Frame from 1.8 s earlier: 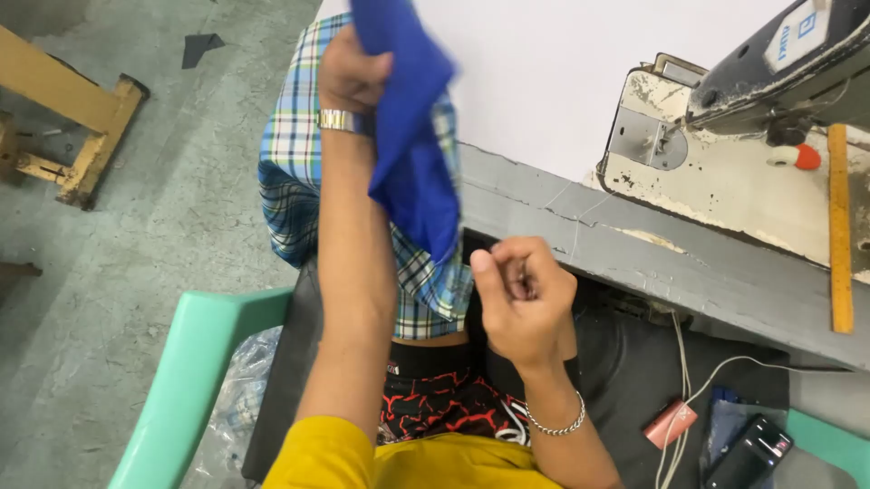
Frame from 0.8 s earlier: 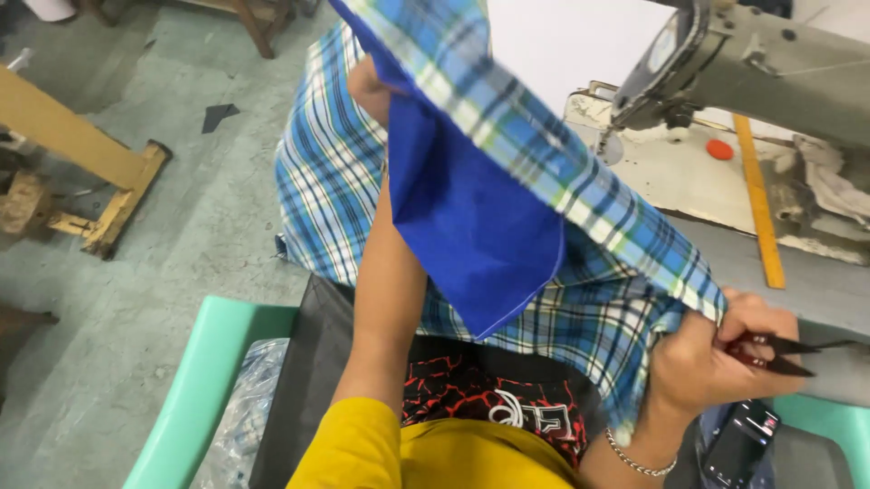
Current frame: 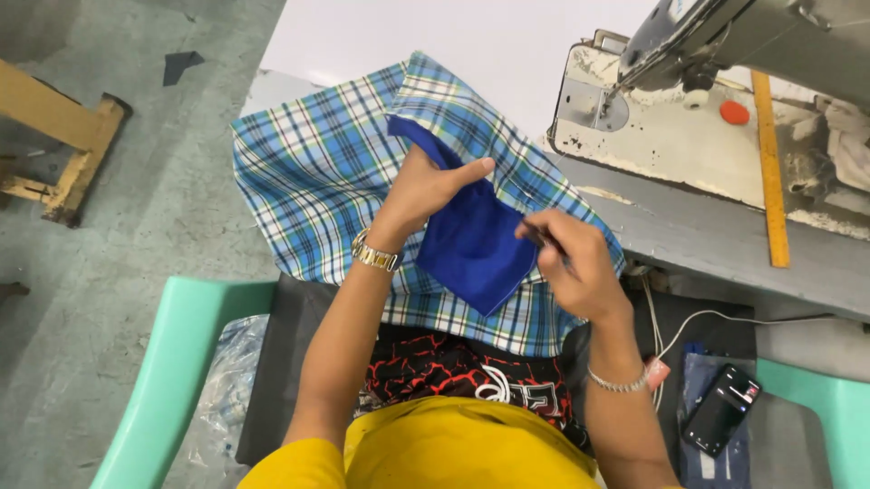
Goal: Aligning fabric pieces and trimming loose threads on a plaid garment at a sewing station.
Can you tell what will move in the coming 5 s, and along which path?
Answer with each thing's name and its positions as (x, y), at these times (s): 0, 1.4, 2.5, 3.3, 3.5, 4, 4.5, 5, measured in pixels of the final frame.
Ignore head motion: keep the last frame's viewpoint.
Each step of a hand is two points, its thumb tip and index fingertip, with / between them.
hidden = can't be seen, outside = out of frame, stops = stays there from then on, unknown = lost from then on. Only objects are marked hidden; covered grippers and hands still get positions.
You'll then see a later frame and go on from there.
blue plaid garment with blue pocket: (435, 224) (428, 213) (420, 215) stops
red thread snips: (540, 238) (540, 164) (495, 118) (429, 75) (430, 75) (416, 82) (404, 95) (412, 88)
left hand: (484, 167)/(461, 158) (507, 130)/(488, 94) (399, 93)/(399, 64) (309, 64)/(309, 56) (246, 58)/(248, 52) (387, 101)/(363, 122) (365, 105)/(359, 125) (374, 112)/(364, 128)
right hand: (540, 248)/(514, 235) (516, 164)/(534, 165) (475, 127)/(489, 113) (410, 81)/(426, 77) (407, 82)/(427, 80) (403, 95)/(421, 81) (392, 109)/(409, 95) (395, 100)/(412, 85)

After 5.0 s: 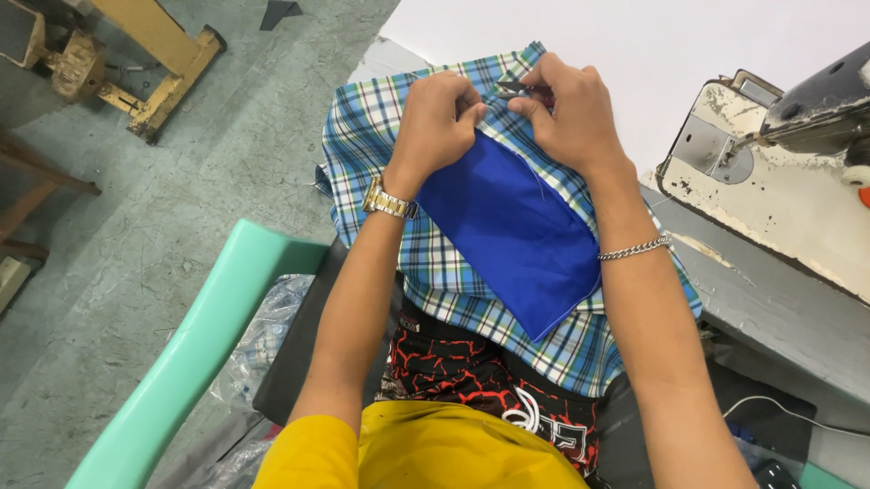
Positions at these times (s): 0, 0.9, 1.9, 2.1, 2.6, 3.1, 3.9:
red thread snips: (530, 91) (521, 99) (514, 102) stops
left hand: (484, 107)/(470, 121) (482, 96)/(472, 112) (317, 14)/(299, 2) (451, 90)/(465, 69) (463, 81)/(458, 93) (467, 83)/(459, 94) (456, 88)/(455, 99)
right hand: (509, 100)/(531, 89) (505, 106)/(524, 98) (501, 111)/(520, 101) (498, 114)/(520, 104) (495, 105)/(523, 102) (488, 105)/(513, 106) (491, 105)/(513, 110)

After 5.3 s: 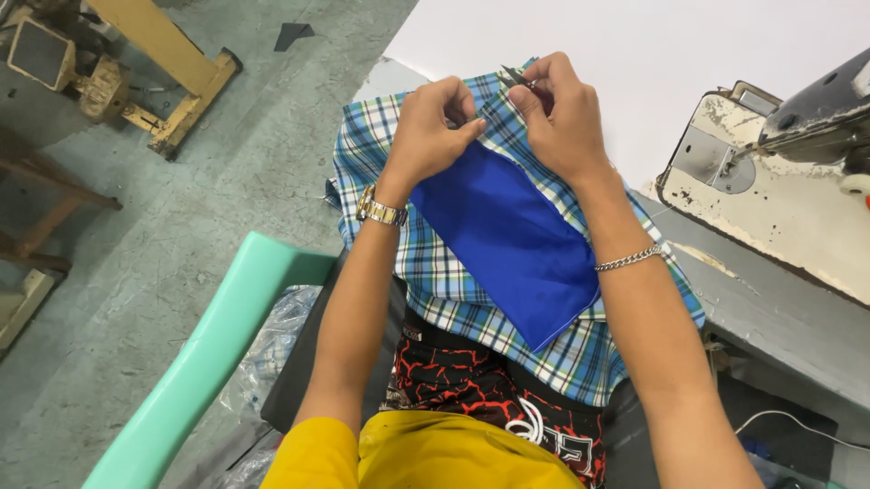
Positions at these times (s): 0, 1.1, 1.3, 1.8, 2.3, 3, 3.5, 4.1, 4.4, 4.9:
red thread snips: (526, 86) (512, 116) (510, 118) (514, 120) (514, 120) (513, 121) (512, 120) (522, 115) (517, 120) (511, 121)
left hand: (485, 122)/(469, 121) (473, 126)/(471, 97) (471, 125)/(473, 101) (471, 125)/(473, 103) (471, 127)/(473, 105) (472, 125)/(478, 107) (468, 130)/(473, 96) (474, 132)/(475, 107) stops
right hand: (511, 86)/(528, 85) (500, 122)/(516, 120) (498, 123)/(516, 121) (497, 126)/(518, 124) (494, 125)/(516, 124) (492, 118)/(512, 127) (489, 126)/(507, 115) (496, 123)/(516, 113) (490, 129)/(508, 118) (486, 130)/(501, 116)

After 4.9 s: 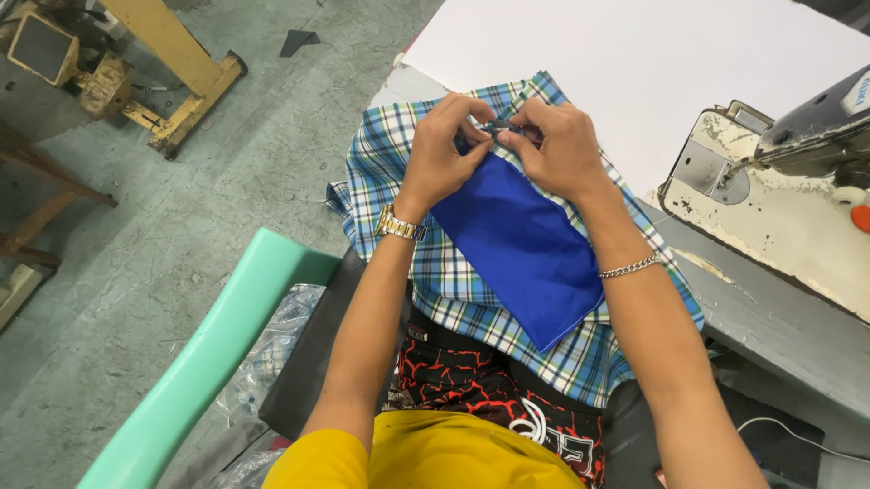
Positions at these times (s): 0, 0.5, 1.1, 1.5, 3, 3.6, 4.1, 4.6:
blue plaid garment with blue pocket: (511, 240) (510, 239) (505, 235) (507, 230) (506, 234) (500, 244) (496, 256) (462, 226)
red thread snips: (522, 130) (523, 129) (700, 199) (816, 308) (810, 303) stops
left hand: (489, 137)/(493, 116) (489, 138)/(493, 119) (487, 112)/(480, 104) (501, 136)/(484, 131) (497, 128)/(483, 134) (488, 121)/(484, 117) (504, 141)/(477, 152) (589, 221)/(547, 219)
right hand: (499, 137)/(514, 125) (500, 132)/(518, 122) (689, 187)/(700, 181) (816, 298)/(847, 277) (533, 388)/(559, 429) (514, 372)/(523, 393) (473, 233)/(497, 198) (513, 229)/(593, 232)

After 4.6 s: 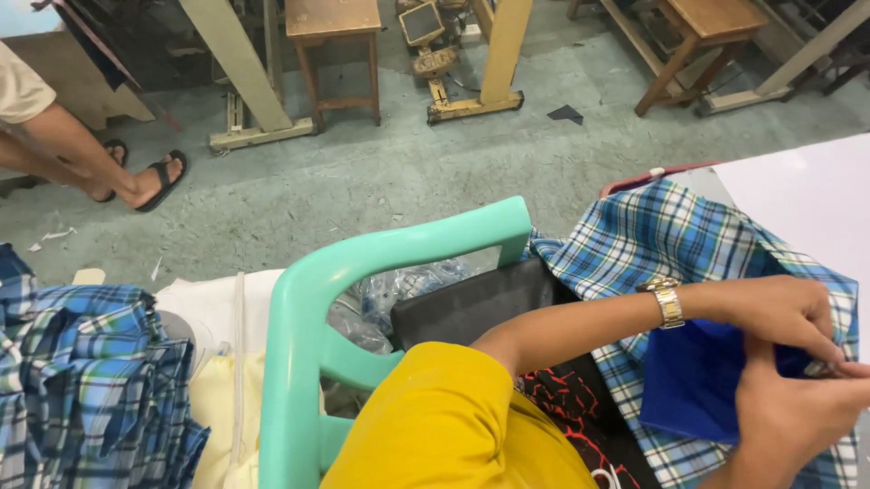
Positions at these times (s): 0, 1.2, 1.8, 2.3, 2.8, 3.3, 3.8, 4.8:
blue plaid garment with blue pocket: (707, 292) (705, 344) hidden hidden (718, 335) (773, 392) (775, 367) (753, 372)
left hand: (841, 359)/(790, 337) (852, 346)/outside unknown
right hand: (759, 321)/(841, 368) (844, 426)/(837, 445) unknown

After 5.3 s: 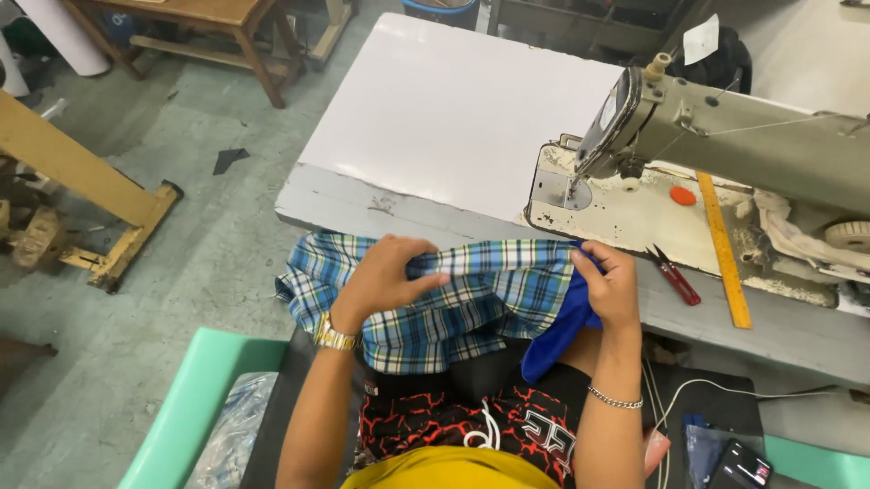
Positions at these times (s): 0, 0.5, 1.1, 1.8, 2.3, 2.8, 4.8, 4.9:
blue plaid garment with blue pocket: (455, 299) (458, 308) (454, 308) (451, 310) (427, 302) (283, 272) (431, 174) (433, 174)
left hand: (447, 285)/(438, 257) (404, 328)/(387, 332) (400, 332)/(395, 321) (383, 324)/(379, 311) (303, 286)/(298, 276) (156, 55)/(155, 48) (573, 158)/(565, 98) (573, 156)/(567, 98)
right hand: (572, 253)/(574, 265) (562, 257)/(564, 265) (559, 260)/(557, 270) (573, 265)/(568, 270) (527, 293)/(527, 285) (417, 312)/(431, 318) (560, 286)/(562, 244) (561, 281)/(563, 252)

